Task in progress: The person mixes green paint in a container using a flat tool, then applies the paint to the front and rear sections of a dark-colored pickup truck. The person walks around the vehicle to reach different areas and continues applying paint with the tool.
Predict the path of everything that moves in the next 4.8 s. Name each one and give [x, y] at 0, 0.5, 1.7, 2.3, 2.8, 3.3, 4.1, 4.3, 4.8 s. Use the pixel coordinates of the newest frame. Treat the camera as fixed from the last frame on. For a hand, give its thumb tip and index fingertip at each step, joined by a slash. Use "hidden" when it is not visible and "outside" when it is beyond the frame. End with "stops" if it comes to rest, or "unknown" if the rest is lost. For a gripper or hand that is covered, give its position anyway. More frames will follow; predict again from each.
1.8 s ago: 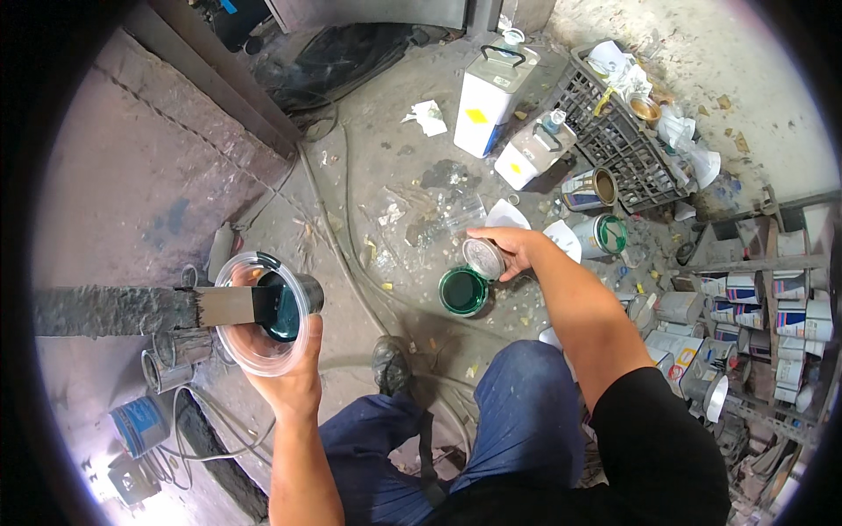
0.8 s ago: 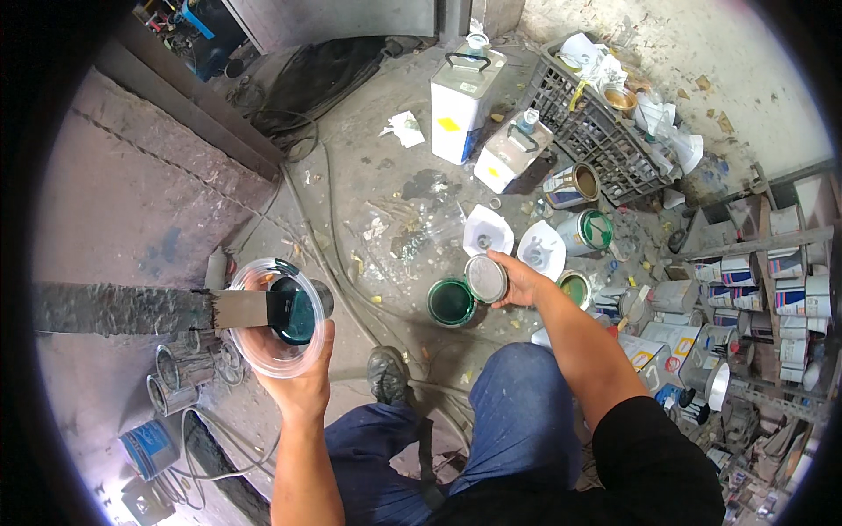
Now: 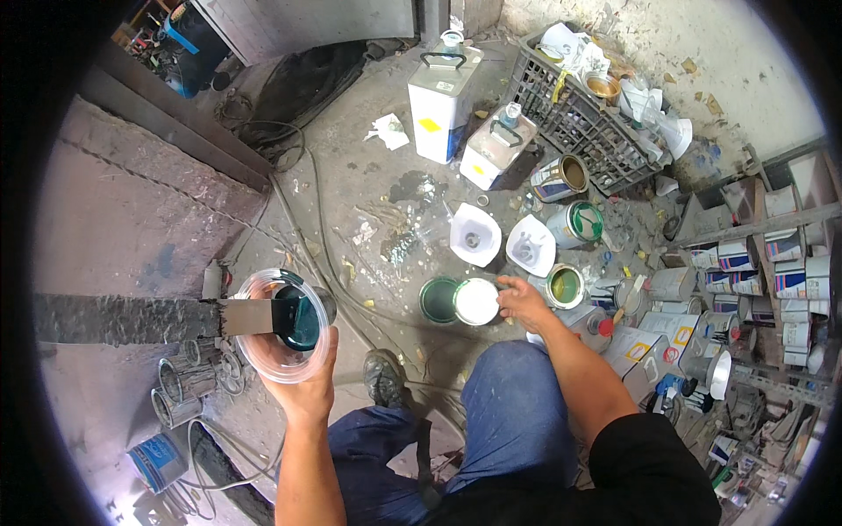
clear plastic mixing cup: [284, 323] [326, 322] [391, 279] [389, 281] [387, 280] [386, 277] [391, 280] [389, 286] [371, 295]
flat paint-crusted stirring stick: [164, 318] [175, 304] [500, 185] [508, 227] [504, 222] [505, 229] [528, 277] [506, 279] [512, 274]
round paint can lid: [476, 301] [503, 321] stops
white cigarette: hidden hidden [327, 261] [327, 263] [328, 262] [337, 273] [357, 281] [356, 287] [339, 299]
left hand: [334, 328]/[255, 286] [372, 333]/[295, 285] [417, 297]/[364, 255] [415, 298]/[359, 260] [414, 296]/[366, 257] [410, 289]/[363, 262] [410, 288]/[382, 268] [406, 292]/[376, 274] [388, 300]/[354, 286]
right hand: [498, 300]/[500, 281] [509, 289]/[514, 265] [512, 173]/[535, 123] [555, 207]/[555, 179] [545, 205]/[549, 175] [545, 212]/[549, 186] [523, 279]/[536, 251] [489, 289]/[496, 260] [509, 276]/[521, 255]

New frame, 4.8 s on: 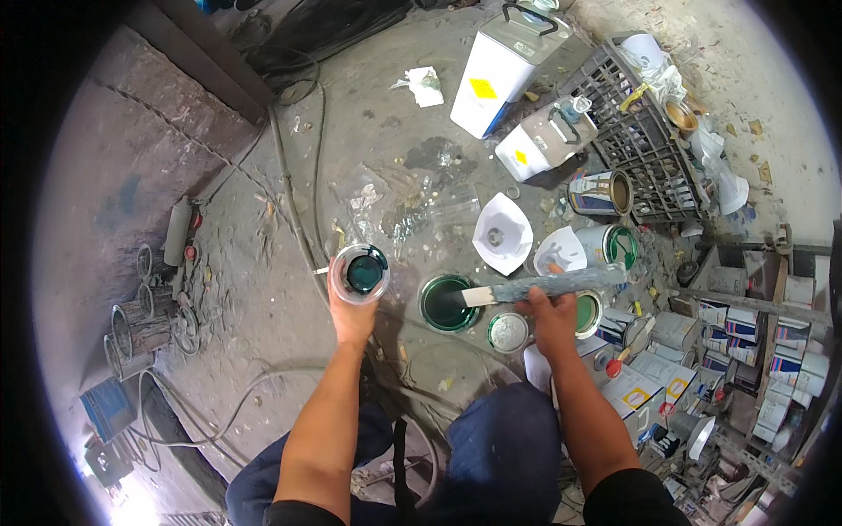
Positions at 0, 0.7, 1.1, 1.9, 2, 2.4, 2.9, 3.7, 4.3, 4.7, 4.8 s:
clear plastic mixing cup: [360, 274] [348, 276] [346, 282] [348, 284] stops
flat paint-crusted stirring stick: [533, 288] [543, 294] [507, 292] [507, 282] [515, 277] [535, 281] [543, 292] [492, 310] [472, 325] [484, 310] [485, 302]
white cigarette: [321, 271] [313, 276] [310, 284] stops
left hand: [381, 284]/[343, 258] [372, 285]/[331, 262] [371, 290]/[330, 268] stops
right hand: [531, 291]/[547, 267] [571, 294]/[578, 274] [487, 301]/[491, 266] [487, 294]/[493, 266] [492, 292]/[502, 260] [543, 283]/[558, 257] [572, 292]/[576, 271] [472, 317]/[457, 287] [466, 325]/[454, 291] [472, 318]/[460, 289] [471, 311]/[462, 281]

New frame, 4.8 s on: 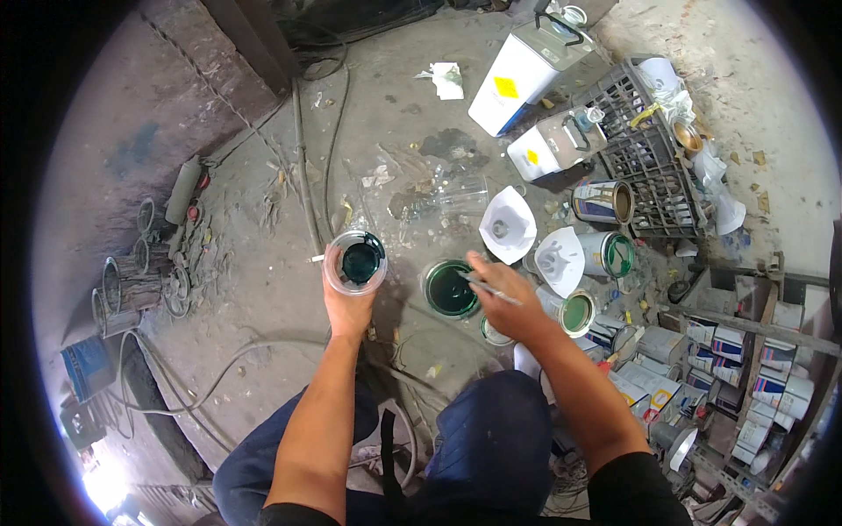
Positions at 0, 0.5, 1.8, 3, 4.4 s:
clear plastic mixing cup: [355, 263] [355, 261] [366, 263] [371, 265] [457, 269]
flat paint-crusted stirring stick: [488, 287] [541, 279] [560, 292] [557, 300] [597, 275]
white cigarette: [317, 258] [317, 257] [327, 255] [331, 255] [394, 224]
left hand: [378, 273]/[338, 246] [378, 273]/[338, 245] [389, 277]/[349, 248] [396, 278]/[355, 247] [474, 295]/[431, 229]
right hand: [473, 295]/[468, 264] [548, 281]/[561, 260] [560, 295]/[575, 272] [574, 304]/[588, 287] [651, 285]/[663, 253]

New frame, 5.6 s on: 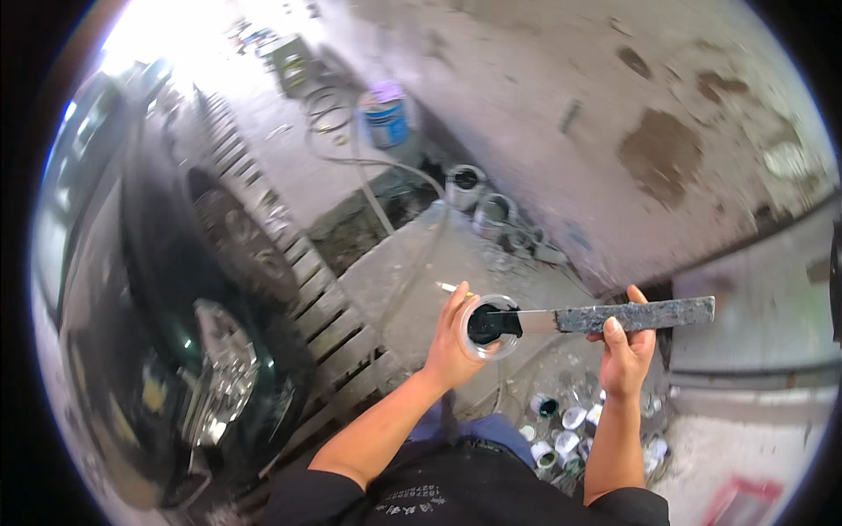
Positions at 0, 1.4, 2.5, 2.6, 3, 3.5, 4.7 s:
clear plastic mixing cup: [489, 326] [223, 333] [209, 321] [209, 323] [210, 314] [225, 325] [317, 406]
flat paint-crusted stirring stick: [599, 318] [203, 233] [164, 267] [162, 266] [150, 260] [155, 275] [209, 397]
white cigarette: [447, 287] hidden hidden hidden hidden hidden [363, 443]
left hand: [495, 344]/[479, 300] [241, 322]/[214, 352] [217, 302]/[211, 345] [216, 303]/[210, 346] [218, 296]/[205, 337] [233, 304]/[219, 349] [311, 381]/[326, 430]
right hand: [611, 322]/[628, 289] [196, 221]/[193, 213] [151, 251]/[146, 256] [149, 251]/[143, 256] [164, 272]/[149, 292] [164, 280]/[147, 304] [185, 392]/[175, 410]

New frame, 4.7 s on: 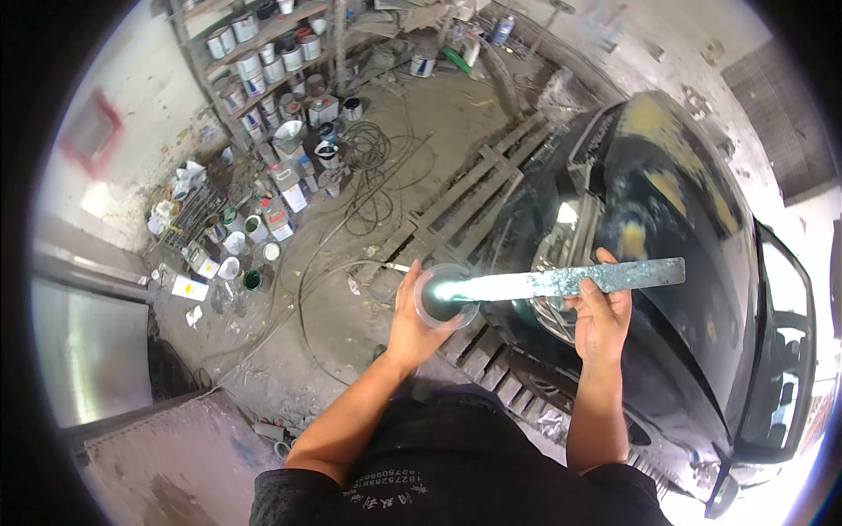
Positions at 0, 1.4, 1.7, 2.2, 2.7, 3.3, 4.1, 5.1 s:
clear plastic mixing cup: [447, 296] [258, 241] [246, 229] [232, 214] [242, 277] [238, 318] [236, 325] [217, 291]
flat paint-crusted stirring stick: [559, 281] [197, 174] [187, 170] [196, 223] [212, 328] [211, 354] [206, 370] [176, 310]
can of dark green paint: [255, 279] [255, 279] [255, 279] [255, 279] [255, 279] [255, 279] [236, 290] [193, 273]
white cigarette: [399, 267] [219, 248] [212, 243] [203, 236] [225, 297] hidden hidden [215, 317]
left hand: [458, 319]/[436, 273] [275, 251]/[235, 234] unknown
right hand: [585, 281]/[597, 252] [199, 200]/[198, 170] [185, 193]/[190, 175] [207, 150]/[199, 153] [285, 225]/[282, 225] [273, 283]/[251, 277] [249, 292]/[224, 284] [206, 267]/[186, 279]

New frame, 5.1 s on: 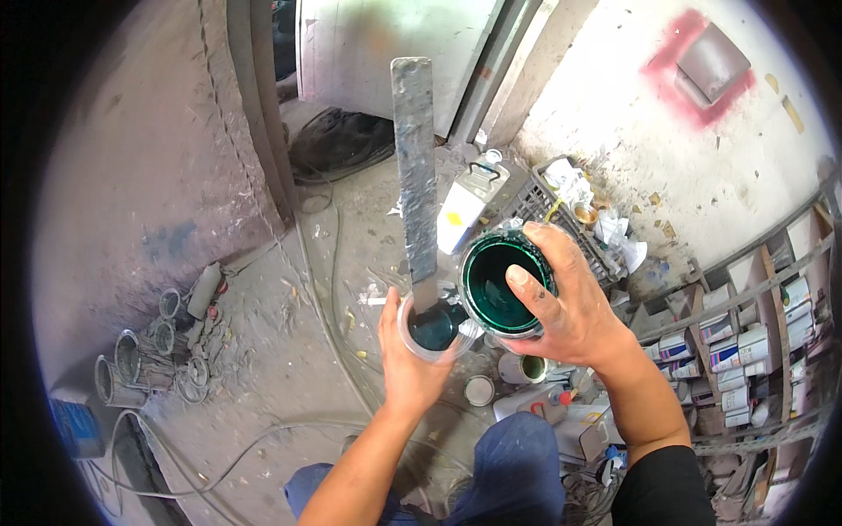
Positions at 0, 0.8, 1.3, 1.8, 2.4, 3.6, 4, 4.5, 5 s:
clear plastic mixing cup: [435, 323] [445, 322] [450, 320] [450, 317] [450, 317] [433, 314] [426, 310] [362, 301] [354, 322]
flat paint-crusted stirring stick: [417, 191] [440, 182] [449, 181] [448, 183] [446, 181] [421, 188] [405, 191] [308, 182] [289, 202]
can of dark green paint: [508, 283] [505, 279] [512, 274] [510, 275] [507, 275] [512, 275] [525, 261] [468, 310] [432, 346]
white cigarette: [375, 301] [380, 300] [388, 299] [390, 295] [389, 294] [375, 293] [367, 294] [308, 292] [303, 309]
left hand: [454, 338]/[408, 295] [466, 338]/[419, 294] [471, 338]/[428, 294] [472, 337]/[425, 292] [471, 334]/[427, 289] [451, 329]/[413, 289] [442, 327]/[401, 288] [389, 312]/[345, 278] [382, 335]/[334, 297]
right hand: [509, 322]/[506, 273] [505, 313]/[463, 309] [510, 313]/[463, 312] unknown

